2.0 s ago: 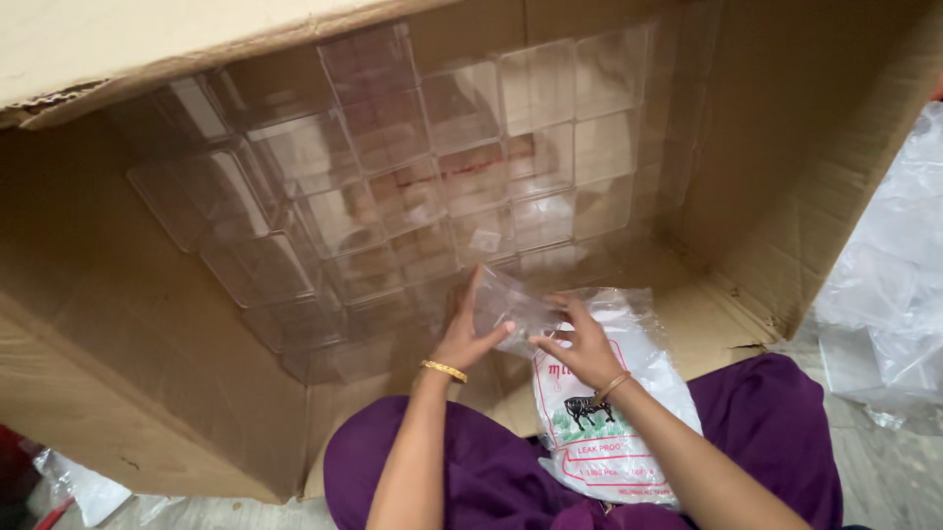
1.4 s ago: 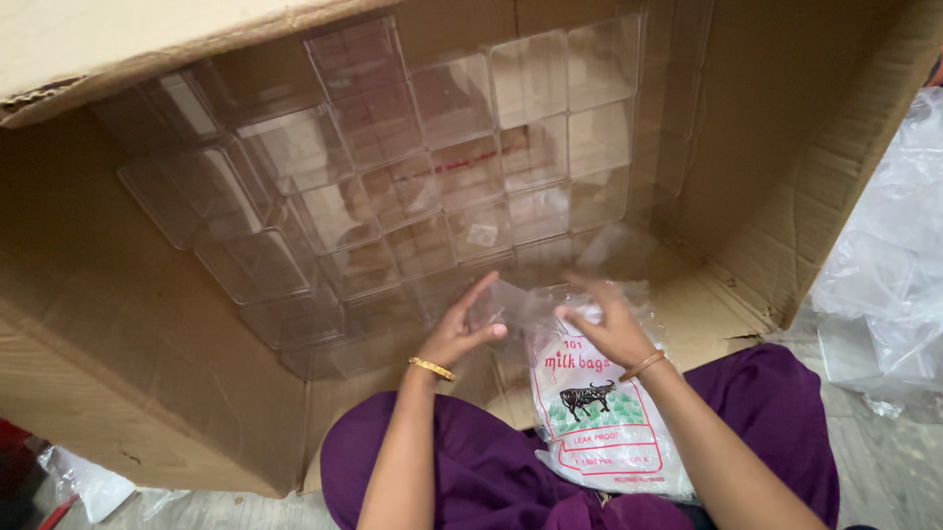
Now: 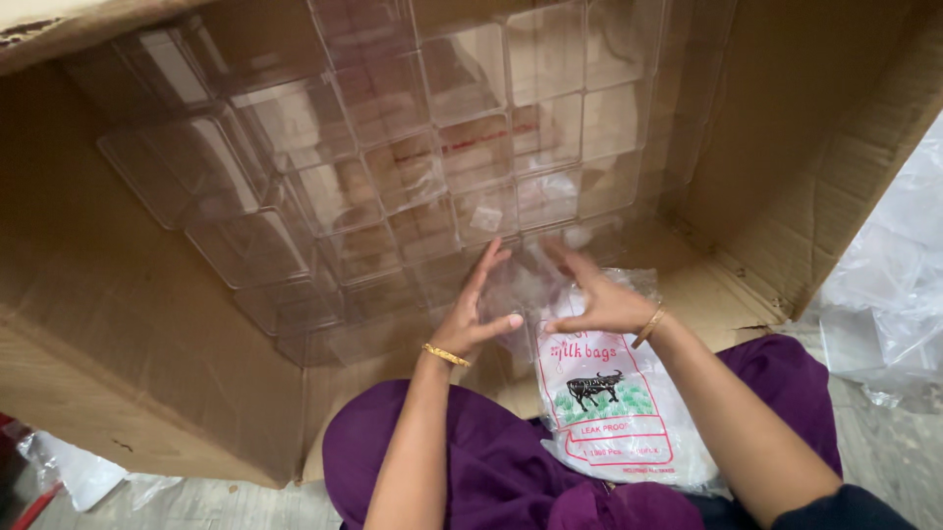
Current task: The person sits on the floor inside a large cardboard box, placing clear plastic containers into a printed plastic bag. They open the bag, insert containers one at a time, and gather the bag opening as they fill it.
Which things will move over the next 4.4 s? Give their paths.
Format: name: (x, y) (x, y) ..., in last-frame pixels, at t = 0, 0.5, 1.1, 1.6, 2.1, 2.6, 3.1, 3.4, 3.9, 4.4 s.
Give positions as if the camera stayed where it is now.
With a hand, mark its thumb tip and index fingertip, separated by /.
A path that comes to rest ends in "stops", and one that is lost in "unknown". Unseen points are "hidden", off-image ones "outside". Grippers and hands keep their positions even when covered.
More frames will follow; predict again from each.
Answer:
clear plastic container: (508, 299) (510, 301) (507, 305) (509, 313) (496, 294) (493, 297) (457, 328) (465, 327) (479, 330) (473, 316)
clear plastic lid: (553, 283) (536, 298) (527, 304) (521, 312) (526, 299) (521, 299) hidden hidden hidden hidden
left hand: (520, 329)/(497, 241) (529, 341)/(503, 242) (525, 345)/(500, 245) (526, 353)/(515, 264) (461, 268)/(473, 254) (448, 272)/(463, 268) (402, 299)/(393, 294) (406, 312)/(394, 311) (432, 319)/(439, 306) (395, 295)/(396, 280)
right hand: (549, 331)/(546, 245) (545, 346)/(537, 253) (540, 356)/(533, 261) (536, 360)/(531, 271) (515, 337)/(522, 251) (499, 331)/(509, 271) (466, 358)/(488, 275) (474, 354)/(495, 294) (501, 347)/(511, 304) (498, 331)/(504, 289)

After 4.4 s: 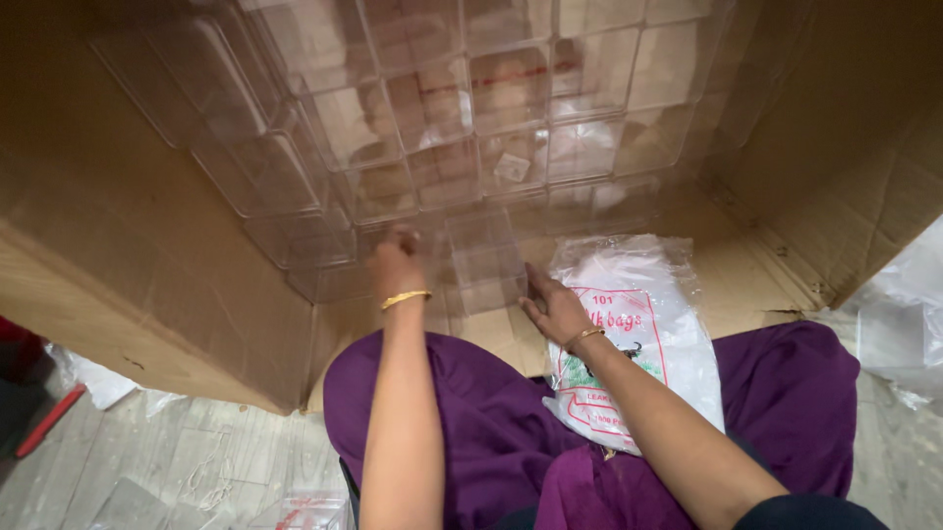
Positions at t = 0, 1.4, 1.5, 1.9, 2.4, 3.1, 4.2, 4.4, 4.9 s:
clear plastic container: hidden hidden hidden outside (301, 125) (494, 200) (462, 280) (452, 303) (452, 303)
small clear plastic lid: hidden (602, 271) (598, 266) (615, 263) (641, 272) (656, 275) (527, 307) (408, 420) (397, 429)
left hand: (410, 248)/(412, 233) (265, 108)/(206, 81) (206, 14)/outside outside (382, 153)/(324, 142) (487, 245)/(462, 218) (389, 280)/(374, 260) (240, 393)/(227, 377) (226, 515)/outside
right hand: (513, 297)/(524, 254) (638, 247)/(602, 244) (637, 244)/(603, 240) (656, 244)/(623, 234) (688, 247)/(650, 242) (706, 254)/(659, 250) (559, 356)/(547, 231) (421, 488)/(405, 315) (414, 480)/(377, 345)

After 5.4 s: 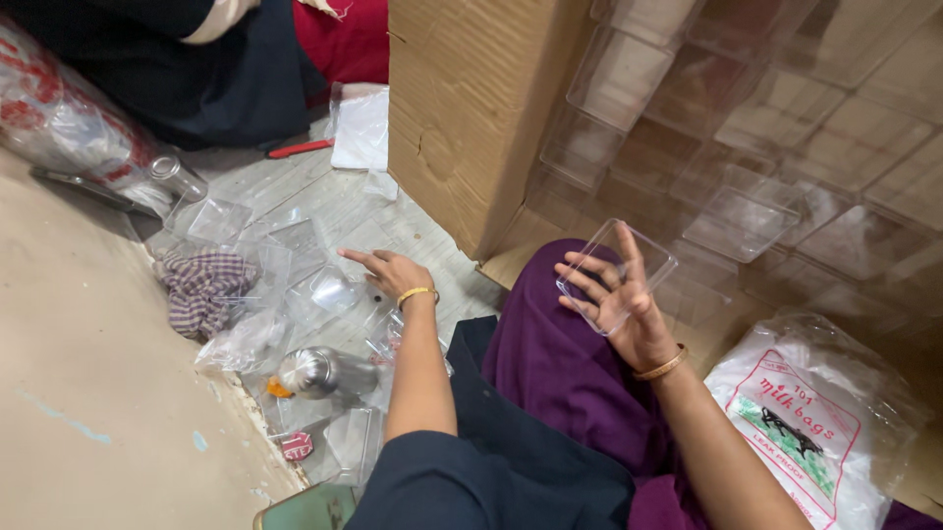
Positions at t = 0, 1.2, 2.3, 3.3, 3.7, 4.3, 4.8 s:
small clear plastic lid: (616, 275) (623, 266) (648, 244) (821, 259) (840, 311) (695, 226) (561, 245)
large clear plastic lid: hidden (420, 248) (556, 156) (746, 211) (742, 179) (450, 245) (466, 275)
left hand: (400, 263)/(366, 251) (424, 256)/(399, 239) (455, 175)/(470, 155) (711, 212)/(719, 220) (670, 169)/(714, 167) (388, 242)/(393, 240) (349, 248)/(306, 240)
right hand: (644, 299)/(621, 222) (668, 277)/(617, 218) (717, 243)/(634, 200) (874, 267)/(831, 221) (911, 311)/(855, 272) (747, 244)/(710, 175) (575, 261)/(557, 207)

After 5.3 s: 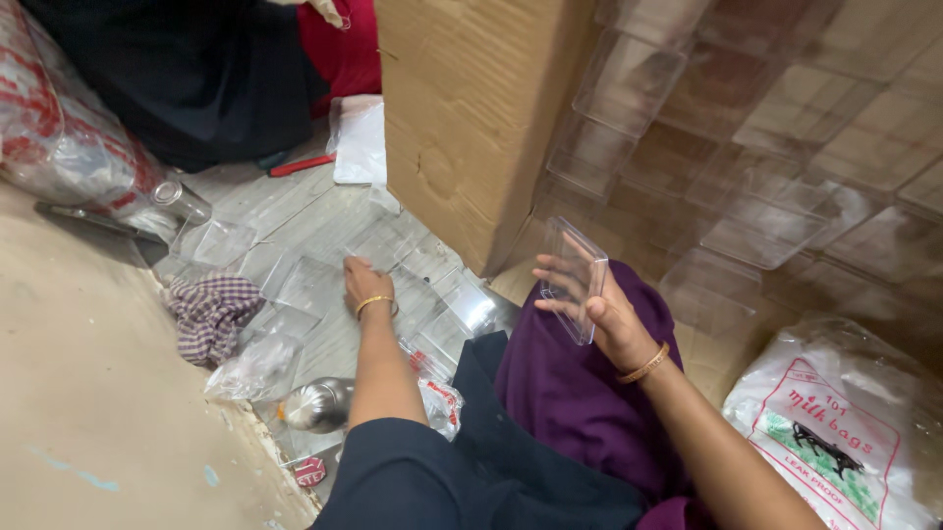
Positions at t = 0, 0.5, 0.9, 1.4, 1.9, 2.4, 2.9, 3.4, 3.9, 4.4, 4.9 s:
small clear plastic lid: (573, 280) (579, 277) (580, 275) (583, 275) (585, 275) (587, 276) (587, 277) (588, 277) (589, 276) (586, 268) (585, 265)
clear plastic lid: (305, 283) (305, 283) (305, 283) (305, 283) (312, 278) (295, 283) (304, 277) (294, 263) (312, 267) (317, 260) (317, 268)
left hand: (376, 271)/(357, 259) (344, 279)/(327, 259) (349, 286)/(322, 270) (351, 287)/(326, 273) (350, 287)/(324, 272) (329, 297)/(325, 287) (331, 297)/(327, 285) (328, 292)/(313, 278) (326, 264)/(318, 249) (301, 230)/(285, 222) (307, 218)/(291, 206)
right hand: (595, 304)/(567, 235) (610, 295)/(568, 234) (615, 294)/(568, 234) (619, 290)/(568, 235) (622, 288)/(569, 235) (624, 291)/(571, 235) (624, 292)/(572, 235) (626, 291)/(572, 236) (626, 291)/(572, 236) (625, 281)/(570, 231) (627, 269)/(567, 231)

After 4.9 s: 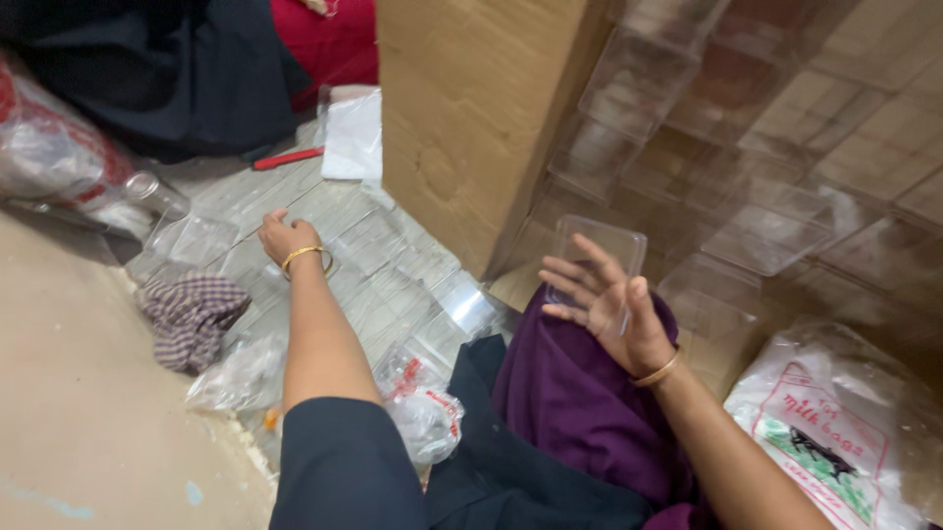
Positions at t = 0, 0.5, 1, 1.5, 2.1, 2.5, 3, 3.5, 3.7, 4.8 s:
small clear plastic lid: (595, 274) (546, 316) hidden hidden hidden hidden hidden hidden hidden hidden
left hand: (294, 215)/(277, 203) (373, 140)/(370, 115) (540, 178)/(544, 142) (704, 242)/(710, 227) (712, 253)/(719, 254) (779, 308)/(784, 316) outside outside outside (739, 309)/(771, 284)
right hand: (643, 281)/(574, 237) (587, 292)/(580, 255) (580, 331)/(569, 300) (901, 369)/(895, 344) (907, 376)/(896, 348) outside outside outside outside (928, 441)/outside

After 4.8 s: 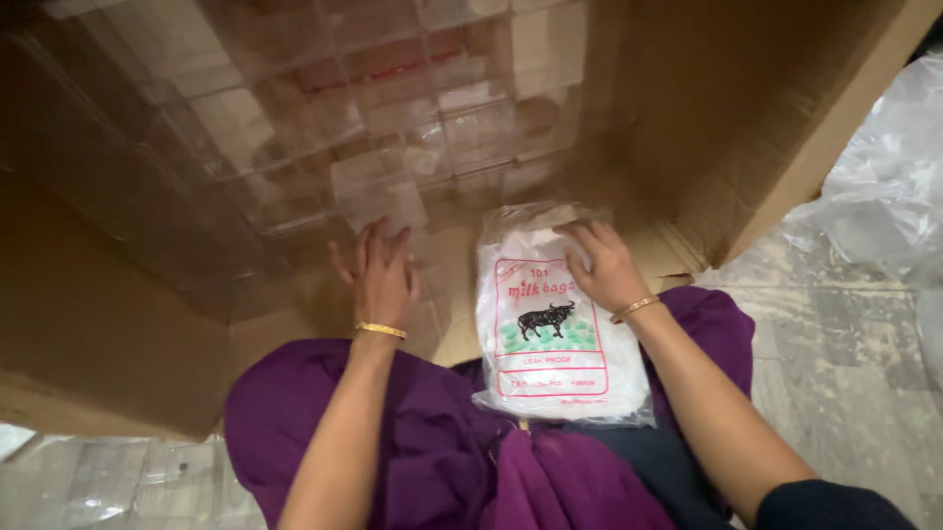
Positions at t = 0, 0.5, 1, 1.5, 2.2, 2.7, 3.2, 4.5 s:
thin white plastic bag: hidden hidden hidden (544, 225) (582, 171) (656, 43) (423, 324) (459, 279)
printed milk bags packet: (557, 321) (557, 321) (557, 321) (557, 321) (553, 291) (551, 296) (526, 302) (526, 302)
left hand: (409, 261)/(406, 229) (380, 243)/(361, 214) (398, 231)/(384, 233) (402, 234)/(378, 226) (366, 239)/(350, 237) (521, 321)/(528, 287) (362, 221)/(417, 218) (397, 219)/(404, 210)
right hand: (571, 252)/(563, 229) (563, 226)/(546, 209) (558, 234)/(546, 226) (555, 246)/(553, 234) (588, 163)/(607, 138) (735, 25)/(752, 14) (474, 439)/(455, 413) (453, 196)/(455, 168)

